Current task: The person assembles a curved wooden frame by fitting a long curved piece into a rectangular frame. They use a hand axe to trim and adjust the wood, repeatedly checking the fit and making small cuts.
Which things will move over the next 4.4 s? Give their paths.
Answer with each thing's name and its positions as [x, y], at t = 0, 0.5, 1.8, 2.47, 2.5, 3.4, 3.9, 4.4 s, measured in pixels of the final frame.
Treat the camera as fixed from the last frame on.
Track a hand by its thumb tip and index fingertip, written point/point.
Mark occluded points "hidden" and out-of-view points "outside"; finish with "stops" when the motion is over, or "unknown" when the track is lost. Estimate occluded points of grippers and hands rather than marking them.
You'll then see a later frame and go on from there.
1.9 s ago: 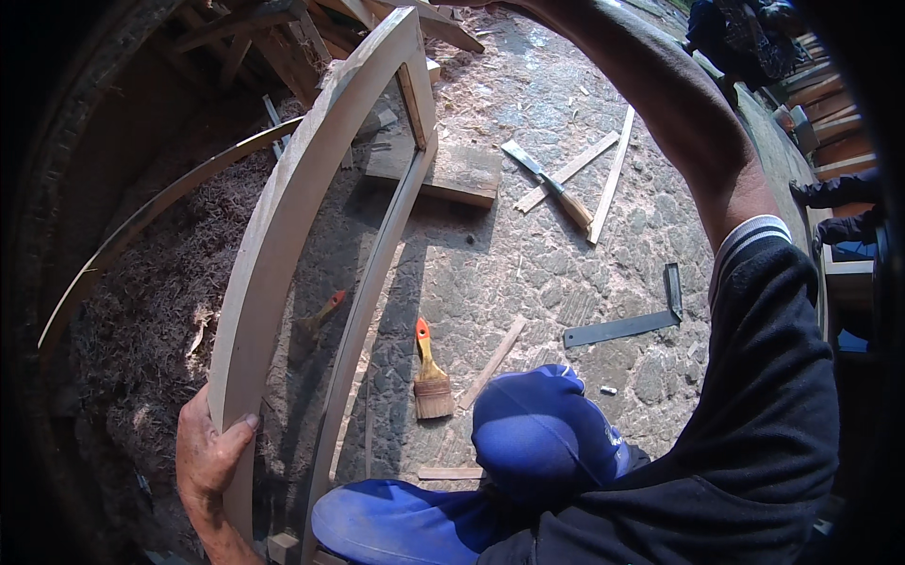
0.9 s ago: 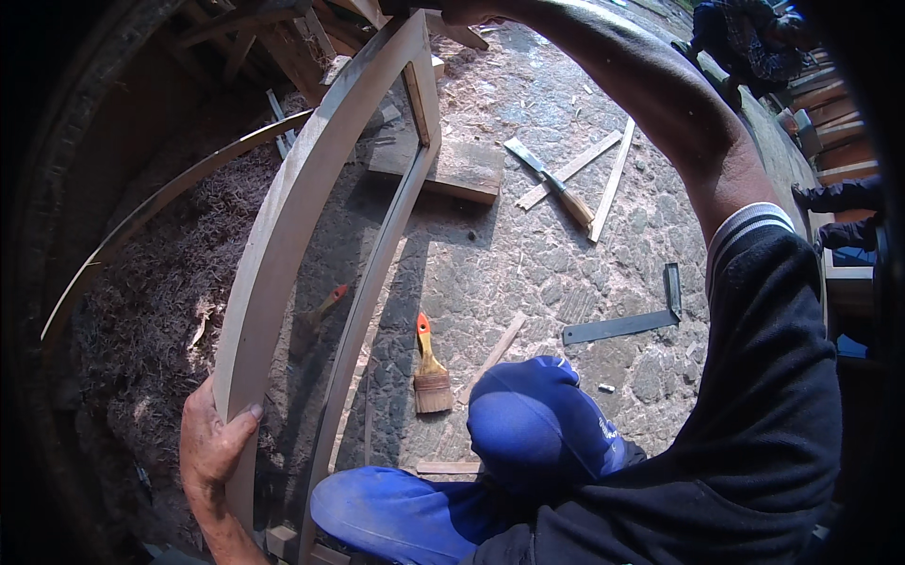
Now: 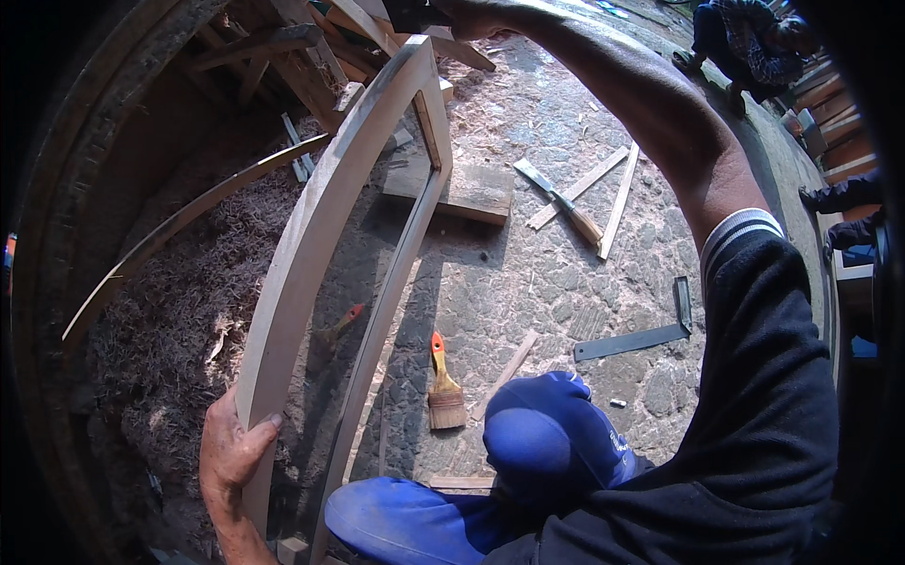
curved wooden window frame: [339, 297] [338, 302] outside outside outside outside stops
hand axe with wooden handle: [417, 14] [422, 21] [127, 500] outside outside outside outside outside
left hand: [274, 422]/[264, 394] [276, 422]/[269, 396] [219, 549]/[235, 555] [218, 564]/outside stops
right hand: [451, 46]/[432, 20] [443, 45]/[425, 19] [160, 519]/[142, 485] outside stops

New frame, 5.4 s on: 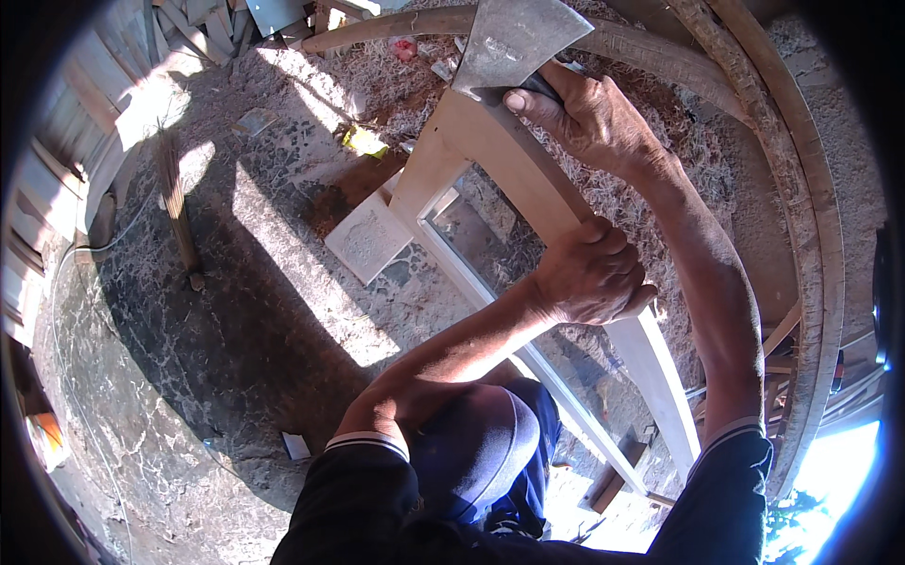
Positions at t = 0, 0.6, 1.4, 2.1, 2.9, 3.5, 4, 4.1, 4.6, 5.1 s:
curved wooden window frame: [530, 268] [525, 247] [522, 238] [521, 242] [522, 242] [524, 242] [628, 378] [627, 422] [652, 449] [644, 444]
hand axe with wooden handle: [537, 78] [446, 87] [388, 134] [402, 149] [400, 141] [406, 137] [647, 142] [713, 236] [699, 513] [616, 538]
left hand: [646, 286]/[618, 278] [646, 305]/[629, 279] [641, 330]/[653, 319] [638, 333]/[652, 313] [649, 331]/[659, 302] [646, 321]/[643, 303] [625, 281]/[599, 265] [613, 274]/[586, 247] [614, 354]/[634, 328] [643, 402]/[654, 381]
right hand: [511, 100]/[522, 75] [458, 118]/[439, 85] [423, 138]/[402, 129] [430, 140]/[409, 133] [424, 130]/[403, 123] [441, 139]/[423, 126] [592, 138]/[579, 109] [644, 200]/[639, 166] [669, 496]/[693, 489] [602, 524]/[607, 525]

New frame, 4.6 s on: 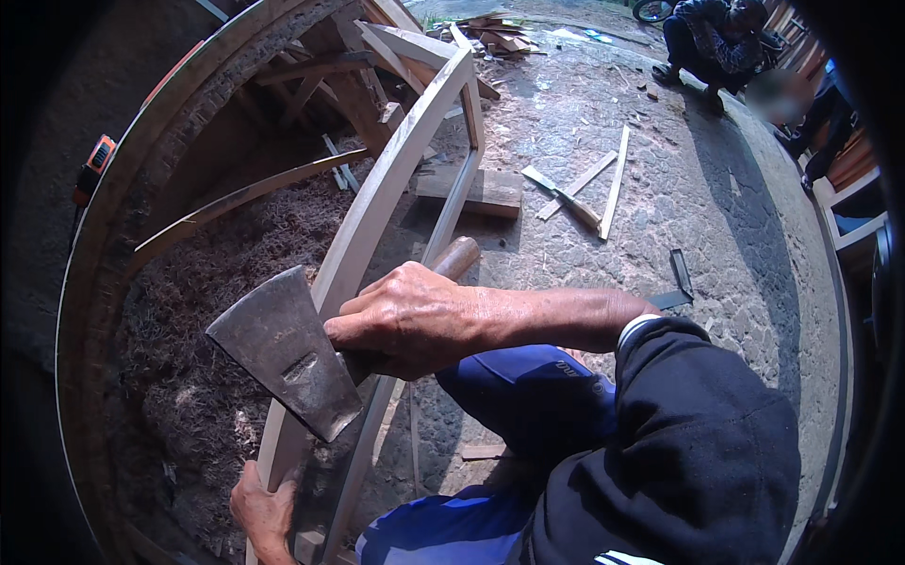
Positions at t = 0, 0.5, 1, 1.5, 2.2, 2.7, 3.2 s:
curved wooden window frame: [379, 261] [387, 257] [395, 245] [397, 245] [394, 239] [393, 271] [411, 263]
hand axe with wooden handle: [332, 346] [532, 206] [508, 128] [490, 128] [531, 277] stops
left hand: [291, 478]/[264, 469] [303, 430]/[285, 410] [322, 377]/[308, 367] [321, 382]/[310, 378] [321, 371]/[312, 364] [313, 434]/[290, 418] [334, 452]/[317, 421]
right hand: [364, 356]/[325, 341] [518, 237]/[521, 217] [516, 150]/[513, 145] [505, 145]/[497, 143] [520, 299]/[524, 277] [439, 253]/[440, 267] [440, 291]/[420, 312]

